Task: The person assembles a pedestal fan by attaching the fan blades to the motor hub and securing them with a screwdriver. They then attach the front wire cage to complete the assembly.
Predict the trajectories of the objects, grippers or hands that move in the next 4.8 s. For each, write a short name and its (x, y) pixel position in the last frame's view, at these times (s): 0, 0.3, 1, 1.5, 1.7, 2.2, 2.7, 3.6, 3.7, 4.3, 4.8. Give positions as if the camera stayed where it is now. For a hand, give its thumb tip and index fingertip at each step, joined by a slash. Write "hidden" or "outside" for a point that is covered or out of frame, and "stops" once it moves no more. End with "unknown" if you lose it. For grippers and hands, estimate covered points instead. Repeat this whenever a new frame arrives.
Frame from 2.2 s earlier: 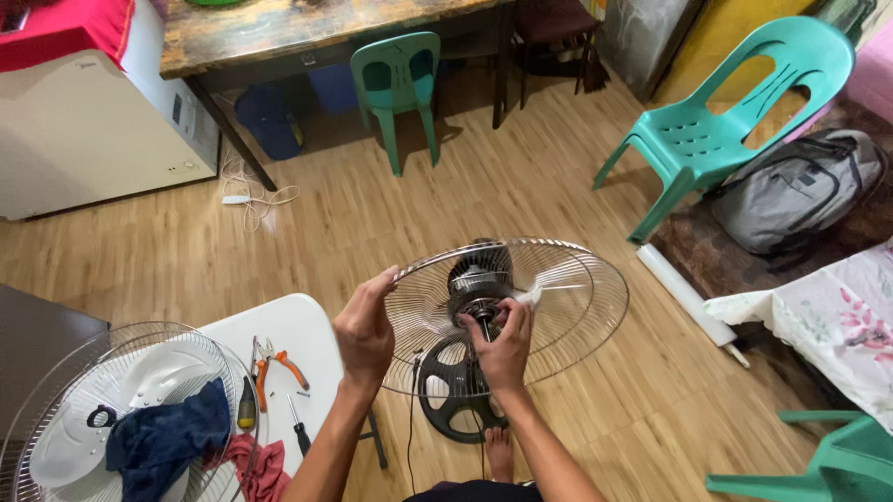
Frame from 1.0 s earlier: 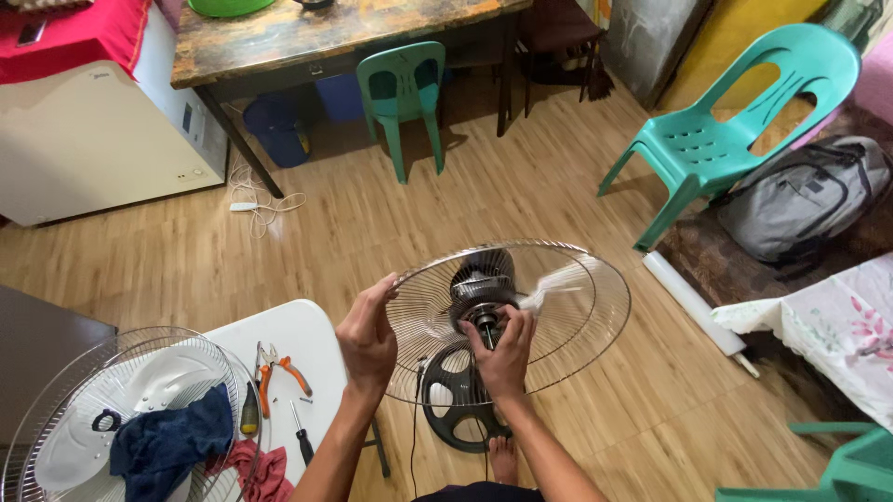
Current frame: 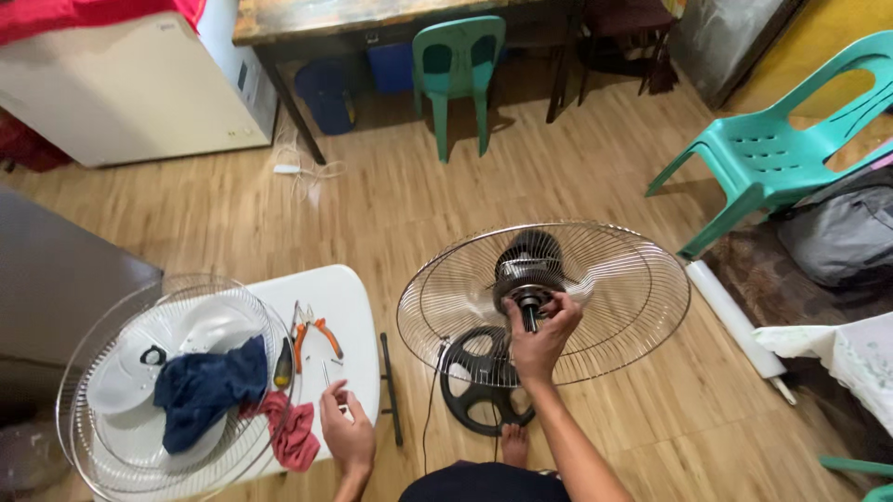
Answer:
rear wire fan guard: (541, 303) (538, 303) (545, 303) (549, 307) (558, 308) (556, 315) (551, 321) (547, 309) (547, 309) (550, 313) (552, 317)
black plastic locking nut: (152, 357) (152, 357) (152, 357) (152, 357) (152, 357) (149, 362) (147, 354) (513, 354) (527, 351) (534, 330) (541, 317)
left hand: (349, 395)/(342, 382) (400, 372)/(391, 349) (431, 341)/(394, 310) (331, 394)/(319, 384) (233, 380)/(219, 384) (152, 371)/(150, 369) (157, 359)/(138, 350) (528, 360)/(510, 345) (541, 356)/(523, 345) (534, 339)/(518, 332) (546, 320)/(527, 315)
right hand: (507, 302)/(552, 293) (503, 302)/(551, 294) (508, 306)/(553, 299) (511, 305)/(558, 300) (518, 305)/(568, 303) (538, 327)/(580, 320) (539, 323)/(578, 316) (508, 310)/(555, 305) (507, 312)/(555, 306) (518, 319)/(555, 311) (531, 323)/(560, 317)

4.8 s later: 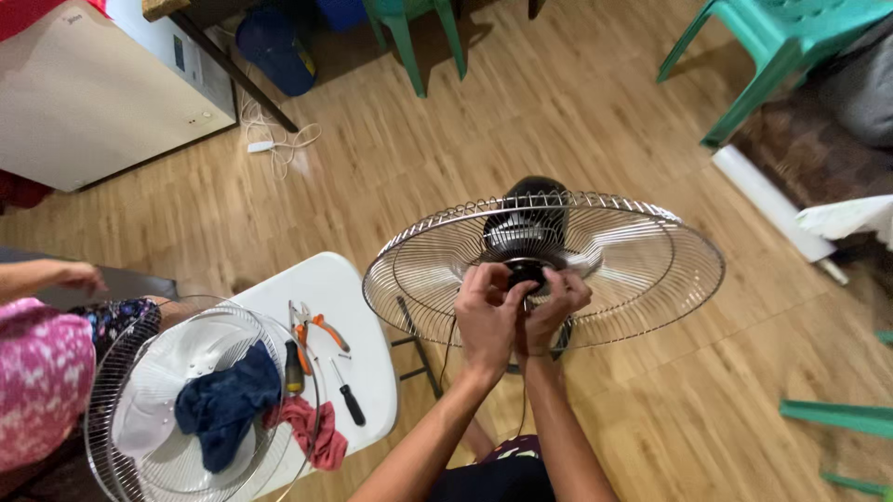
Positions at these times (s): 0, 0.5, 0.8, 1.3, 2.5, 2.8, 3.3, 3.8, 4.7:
left hand: (531, 281)/(509, 279) (524, 275)/(510, 290) (525, 282)/(508, 298) (396, 258)/(385, 205) (388, 260)/(408, 225) stops
right hand: (520, 281)/(550, 270) (520, 280)/(531, 262) (512, 280)/(529, 262) (505, 280)/(536, 263) (544, 265)/(522, 274) (530, 270)/(551, 267) (496, 280)/(541, 268) (549, 270)/(500, 280) (511, 265)/(540, 263)

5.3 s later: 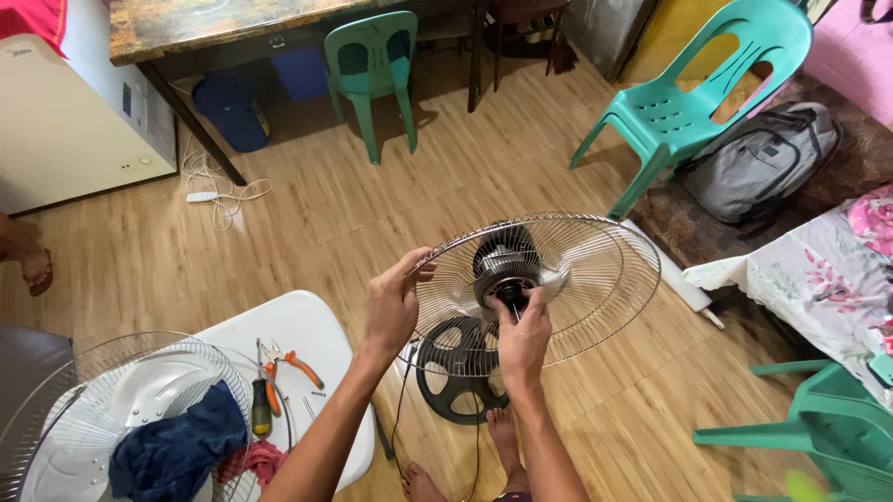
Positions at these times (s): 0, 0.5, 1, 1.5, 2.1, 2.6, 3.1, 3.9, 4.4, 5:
right hand: (497, 302)/(523, 288) (496, 302)/(521, 291) (538, 289)/(488, 307) (497, 303)/(526, 282) (507, 292)/(530, 290) (532, 290)/(498, 303) (541, 330)/(538, 303) (531, 332)/(547, 305) (494, 299)/(538, 284) (509, 307)/(491, 301)

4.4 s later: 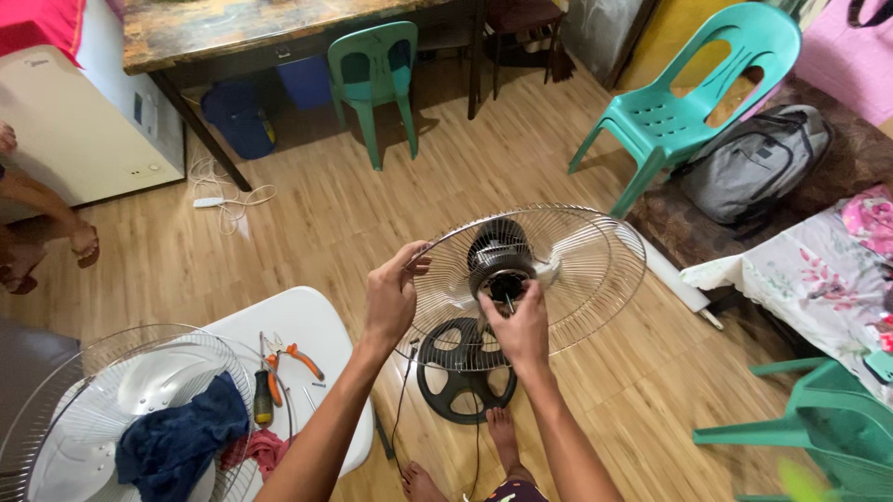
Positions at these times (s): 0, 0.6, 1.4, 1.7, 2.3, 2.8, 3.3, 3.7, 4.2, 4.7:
left hand: (406, 271)/(425, 242) (405, 267)/(424, 239) (411, 268)/(430, 237) (403, 267)/(422, 236) (408, 263)/(424, 239) (404, 268)/(421, 242) (413, 261)/(410, 244) (420, 335)/(410, 321) (488, 333)/(489, 324) (500, 325)/(500, 315)
right hand: (486, 293)/(529, 278) (502, 302)/(484, 297) (515, 280)/(496, 296) (521, 283)/(501, 286) (499, 286)/(523, 282) (510, 296)/(488, 289) (494, 290)/(508, 308) (502, 285)/(503, 277) (516, 278)/(485, 295) (509, 277)/(475, 296)

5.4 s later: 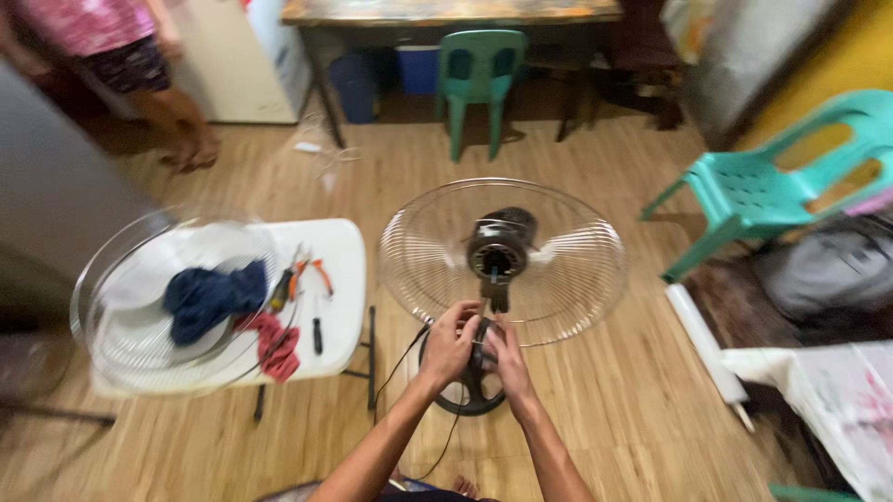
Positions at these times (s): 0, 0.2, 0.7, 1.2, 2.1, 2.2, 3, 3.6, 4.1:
dark blue cloth: (212, 297) (212, 297) (212, 297) (235, 312) (231, 288) (250, 287) (318, 301) (310, 302) (310, 302)
silver three-blade fan propeller: (184, 283) (184, 283) (184, 283) (184, 283) (184, 283) (184, 283) (190, 279) (213, 298) (205, 292)
left hand: (477, 317)/(478, 302) (445, 319)/(450, 304) (278, 285)/(279, 280) (209, 326)/(188, 315) (186, 264)/(187, 262) (213, 281)/(214, 280) (214, 290)/(212, 279) (137, 305)/(134, 291) (128, 332)/(119, 314)
right hand: (491, 334)/(490, 318) (455, 316)/(458, 288) (352, 324)/(356, 308) (313, 345)/(319, 339) (250, 328)/(266, 276) (262, 321)/(260, 277) (331, 325)/(322, 306) (258, 323)/(269, 319) (244, 307)/(253, 313)

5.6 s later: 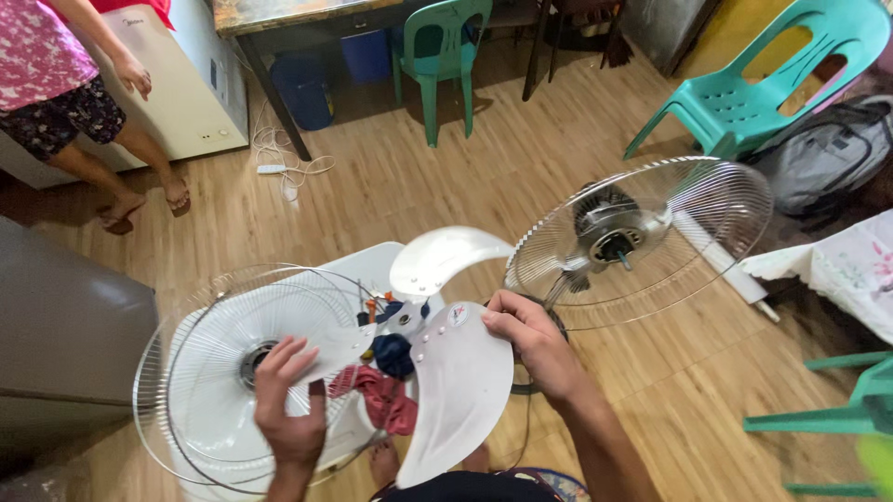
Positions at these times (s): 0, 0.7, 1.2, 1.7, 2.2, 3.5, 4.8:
silver three-blade fan propeller: (406, 323) (481, 376) (588, 406) (648, 387) (685, 353) (665, 318) (630, 365)
left hand: (319, 381)/(314, 349) (351, 392)/(352, 381) (483, 397)/(485, 394) (573, 380)/(568, 381) (624, 351)/(618, 353) (618, 305)/(614, 321) (598, 365)/(599, 355)
right hand: (487, 314)/(492, 332) (579, 332)/(550, 348) (569, 429)/(563, 399) (639, 397)/(632, 398) (691, 364)/(698, 338) (700, 318)/(681, 300) (600, 256)/(579, 264)

